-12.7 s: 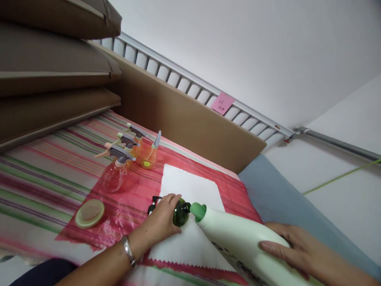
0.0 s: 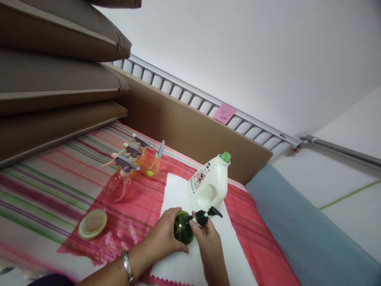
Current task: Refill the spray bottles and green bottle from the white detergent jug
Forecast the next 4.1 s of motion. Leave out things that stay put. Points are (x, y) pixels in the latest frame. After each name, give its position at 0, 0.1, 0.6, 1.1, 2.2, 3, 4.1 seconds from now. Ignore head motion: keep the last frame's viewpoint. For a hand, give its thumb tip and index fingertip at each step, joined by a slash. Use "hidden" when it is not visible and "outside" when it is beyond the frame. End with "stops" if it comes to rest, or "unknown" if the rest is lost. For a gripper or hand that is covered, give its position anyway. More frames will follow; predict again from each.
black pump head: (205, 216) (205, 217) (199, 219) (201, 215) (197, 219) (197, 216) (198, 221)

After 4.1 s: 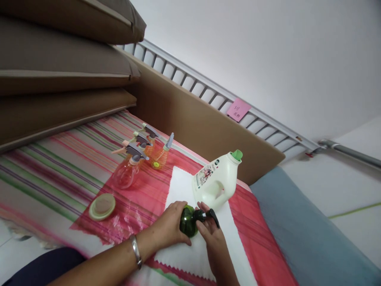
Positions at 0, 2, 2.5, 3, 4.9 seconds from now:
dark green bottle: (189, 221) hidden hidden (178, 217) (264, 239)
black pump head: (206, 215) (201, 213) (200, 212) (200, 213) (294, 235)
right hand: (198, 218)/(200, 207) (192, 220)/(195, 210) (191, 219)/(197, 206) (195, 220)/(197, 207) (292, 230)/(288, 225)

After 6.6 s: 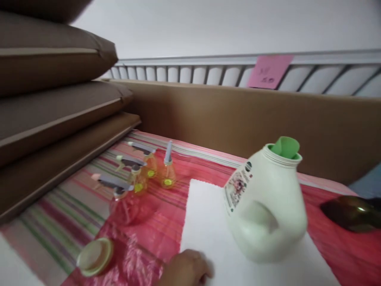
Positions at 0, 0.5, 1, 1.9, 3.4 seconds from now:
yellow spray bottle: (168, 174) (168, 174) (170, 179) (206, 281) outside
grey and green spray head: (168, 151) (168, 151) (174, 155) (210, 265) hidden
left hand: outside/(212, 281) outside (196, 267)/(206, 264) outside/(198, 261) outside/(198, 279)

